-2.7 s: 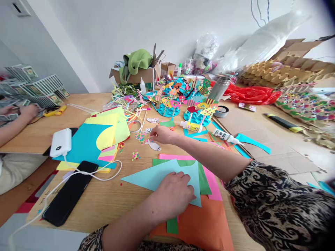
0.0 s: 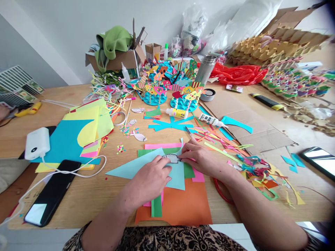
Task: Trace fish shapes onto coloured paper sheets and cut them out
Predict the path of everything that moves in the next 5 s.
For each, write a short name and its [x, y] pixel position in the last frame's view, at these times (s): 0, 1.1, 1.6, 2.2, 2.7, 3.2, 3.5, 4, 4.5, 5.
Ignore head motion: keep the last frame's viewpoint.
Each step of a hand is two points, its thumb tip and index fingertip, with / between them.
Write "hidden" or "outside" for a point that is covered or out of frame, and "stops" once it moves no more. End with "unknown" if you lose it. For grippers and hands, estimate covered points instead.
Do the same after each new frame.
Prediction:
white paper fish template with black outline: [172, 159] [172, 159] [174, 161] [177, 164] [177, 164] [177, 163] [177, 165] [176, 169] [173, 175] [168, 179]
light blue triangular paper sheet: [144, 166] [143, 166] [143, 165] [144, 165] [146, 167] [147, 168] [148, 167] [151, 166] stops
left hand: [171, 177]/[171, 174] [172, 176]/[170, 173] [171, 171]/[172, 168] [171, 174]/[173, 171] [182, 186]/[175, 169] [190, 187]/[178, 172] [187, 185]/[179, 175] [179, 189]/[178, 180] [169, 193]/[173, 184] [159, 197]/[166, 187]
right hand: [183, 157]/[179, 162] [180, 160]/[179, 160] [182, 158]/[178, 160] [188, 153]/[179, 156] [186, 158]/[177, 160] [183, 154]/[176, 153] [180, 158]/[176, 157] [177, 165]/[176, 158] [178, 165]/[176, 159] [184, 167]/[174, 178]

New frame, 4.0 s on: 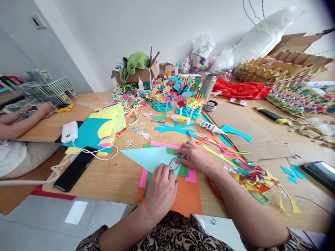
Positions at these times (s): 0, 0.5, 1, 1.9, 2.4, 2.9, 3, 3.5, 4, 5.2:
white paper fish template with black outline: [174, 164] [171, 168] [166, 170] stops
left hand: [175, 181]/[175, 173] [166, 182]/[170, 175] [157, 183]/[163, 176] [156, 184]/[162, 177] [157, 185]/[164, 176] [157, 185]/[164, 177] [157, 185]/[164, 177] [155, 186]/[165, 176] [156, 186]/[166, 176] [160, 185]/[167, 176]
right hand: [176, 161]/[175, 155] [176, 161]/[176, 157] [181, 162]/[171, 170] [179, 163]/[168, 169] [180, 163]/[168, 169] [181, 160]/[171, 168] [181, 160]/[171, 168] [182, 160]/[171, 168] stops

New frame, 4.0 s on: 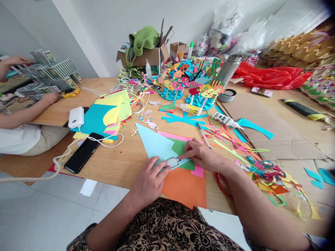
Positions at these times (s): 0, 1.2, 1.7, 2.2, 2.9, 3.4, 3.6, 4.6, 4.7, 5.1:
white pen with black tip: [204, 137] [204, 137] [204, 137] [192, 138] [172, 141] [167, 147] stops
left hand: [161, 176]/[171, 168] [165, 175]/[173, 168] [184, 179]/[179, 166] [187, 183]/[179, 174] [193, 190]/[180, 174] [193, 190]/[181, 170] [193, 190]/[182, 170] [193, 190]/[182, 171] [193, 189]/[181, 171] [192, 188]/[181, 168]
right hand: [189, 154]/[178, 161] [190, 155]/[177, 161] [192, 143]/[184, 140] [208, 132]/[203, 122] [167, 140]/[169, 145] [162, 150]/[165, 155] [161, 151]/[164, 156] [162, 150]/[165, 156] stops

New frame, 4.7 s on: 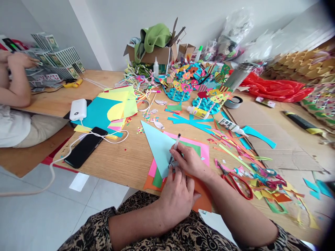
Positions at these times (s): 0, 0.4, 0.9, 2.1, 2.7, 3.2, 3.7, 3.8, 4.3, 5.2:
white pen with black tip: [175, 147] [176, 148] [177, 146] [179, 143] [180, 142] [181, 142] [187, 145] [187, 145] [189, 143] [190, 144]
right hand: [172, 151]/[174, 156] [173, 152]/[175, 156] [174, 154]/[175, 156] [176, 150]/[176, 152] [178, 149]/[178, 151] [178, 149]/[179, 151] [182, 153]/[182, 154] [183, 152]/[182, 153] [184, 150]/[185, 152] [185, 150]/[186, 152]

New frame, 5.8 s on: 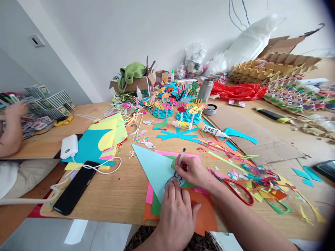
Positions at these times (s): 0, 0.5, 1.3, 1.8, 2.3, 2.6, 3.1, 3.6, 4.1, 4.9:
white paper fish template with black outline: [174, 181] [175, 179] [174, 181] [174, 180] [174, 180] [176, 178] [177, 178] [179, 178] stops
white pen with black tip: [180, 160] [180, 161] [181, 160] [182, 159] [182, 159] [182, 158] [183, 157] [191, 163] [191, 163] [195, 167]
left hand: [195, 201]/[184, 192] [196, 202]/[184, 193] [195, 202]/[184, 194] [195, 202]/[184, 194] [194, 202]/[183, 188] [193, 199]/[181, 180] [191, 197]/[182, 180] [190, 195]/[183, 181] [190, 194]/[182, 180] [173, 187]/[182, 184]
right hand: [177, 168]/[177, 169] [177, 169]/[178, 171] [178, 168]/[180, 169] [179, 167]/[181, 169] [181, 169]/[182, 171] [181, 169]/[182, 170] [181, 166]/[184, 168] [184, 169]/[185, 171] [186, 167]/[187, 170] [187, 171]/[187, 174]

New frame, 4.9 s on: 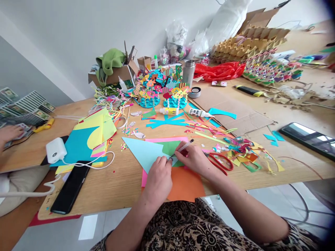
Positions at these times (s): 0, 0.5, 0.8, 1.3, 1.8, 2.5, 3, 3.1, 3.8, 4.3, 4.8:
white paper fish template with black outline: [172, 160] [172, 160] [172, 160] [171, 162] [171, 163] [171, 162] [171, 162] [171, 162] [172, 161] [166, 164] [165, 165]
white pen with black tip: [183, 148] [187, 150] [188, 153] [189, 163] [188, 166] [188, 165] [190, 162] [190, 162] [181, 164] [180, 163] [178, 161]
left hand: [165, 169]/[174, 165] [165, 164]/[172, 166] [165, 164]/[172, 165] [165, 164]/[172, 164] [164, 164]/[173, 163] [164, 164]/[173, 163] [164, 164]/[173, 163] [164, 164]/[173, 163] [164, 165]/[171, 167] [180, 180]/[174, 169] [182, 180]/[174, 169]
right hand: [176, 153]/[177, 155] [178, 154]/[178, 158] [179, 156]/[179, 159] [179, 161]/[179, 164] [178, 164]/[178, 167] [177, 163]/[177, 166] [178, 162]/[178, 166] [178, 162]/[179, 166] [180, 162]/[172, 158] [179, 162]/[173, 162] [177, 159]/[173, 161]

